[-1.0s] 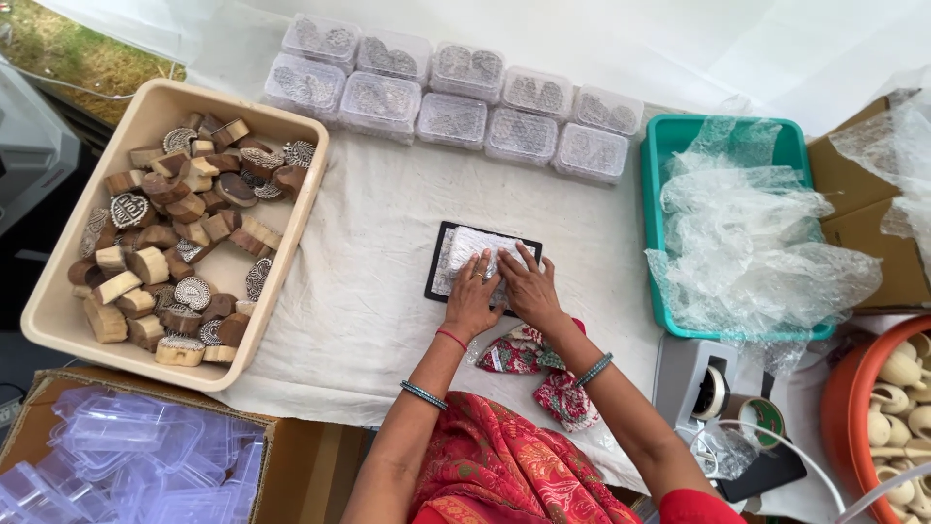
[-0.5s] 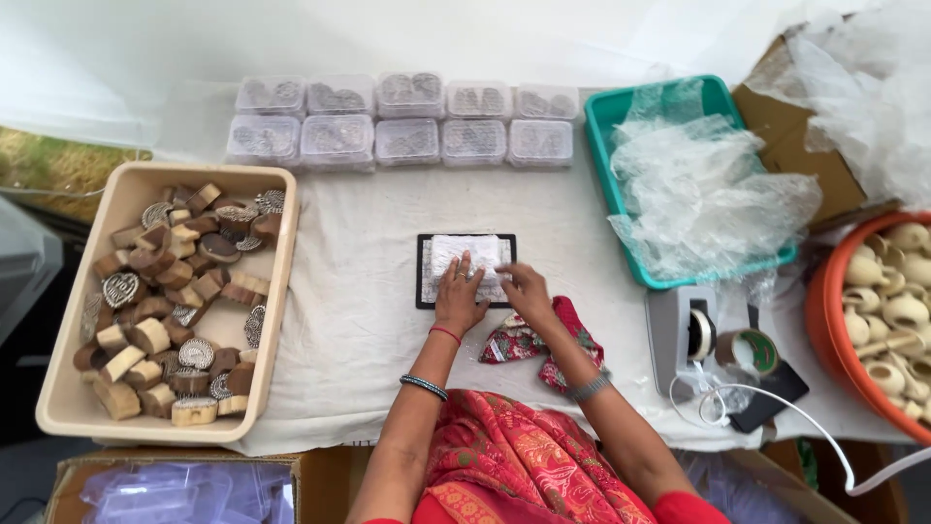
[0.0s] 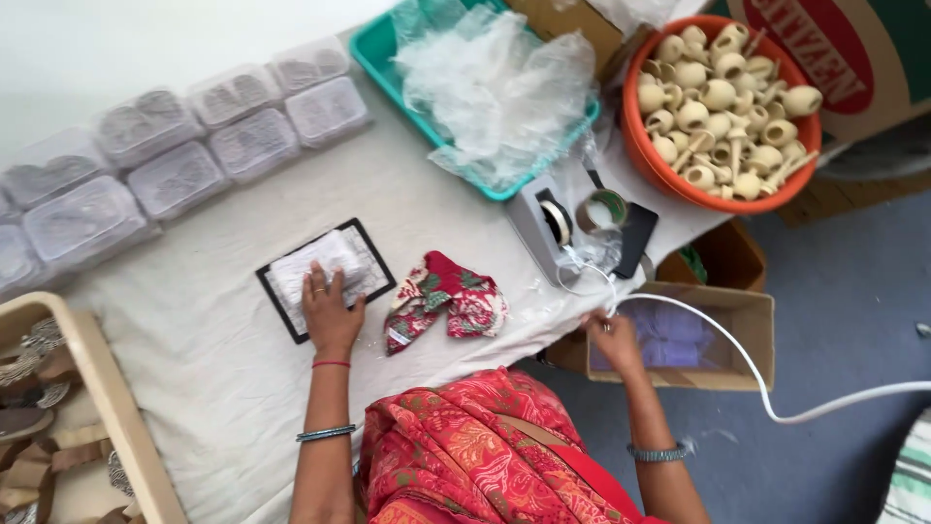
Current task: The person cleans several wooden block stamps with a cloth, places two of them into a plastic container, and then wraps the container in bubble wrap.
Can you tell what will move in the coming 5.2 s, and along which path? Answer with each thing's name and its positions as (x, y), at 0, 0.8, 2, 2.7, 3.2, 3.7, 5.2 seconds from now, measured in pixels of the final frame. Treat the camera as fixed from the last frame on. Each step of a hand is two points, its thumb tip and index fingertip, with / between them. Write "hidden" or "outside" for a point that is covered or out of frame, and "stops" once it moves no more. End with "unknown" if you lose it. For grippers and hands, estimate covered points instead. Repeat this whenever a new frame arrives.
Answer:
right hand: (585, 321)/(583, 317) (581, 261)/(579, 263) (612, 291)/(613, 293) (606, 291)/(614, 292) (481, 330)/(490, 330) (325, 269)/(337, 263) (344, 264)/(345, 261)

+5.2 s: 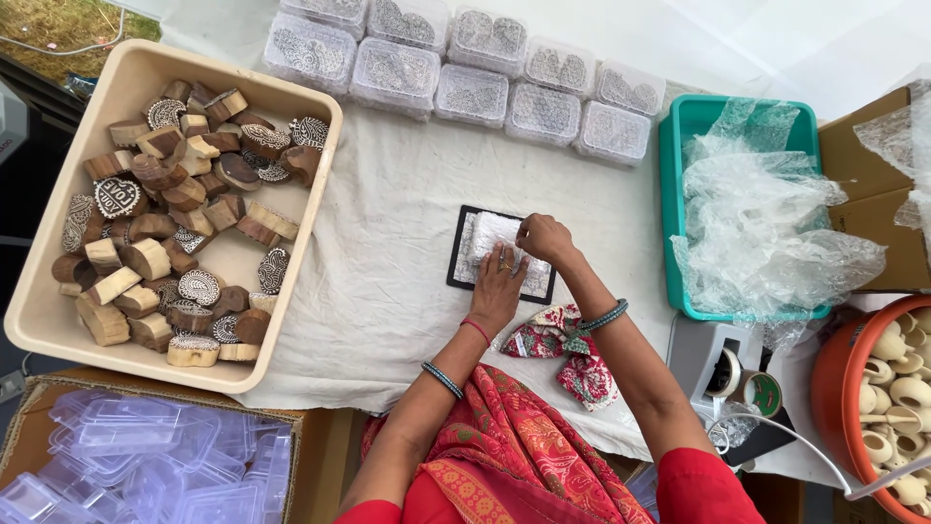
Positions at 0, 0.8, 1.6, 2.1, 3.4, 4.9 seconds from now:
bubble-wrapped plastic container: (505, 242) (504, 242) (506, 241) (512, 243) (518, 227) (498, 237)
left hand: (512, 287)/(526, 256) (527, 290)/(529, 252) (515, 276)/(515, 244) (522, 288)/(514, 251) (469, 221)/(475, 217) (497, 300)/(492, 275)
right hand: (521, 243)/(522, 241) (520, 241)/(521, 239) (523, 246)/(536, 243) (554, 247)/(565, 248) (550, 255)/(558, 223) (514, 268)/(524, 223)

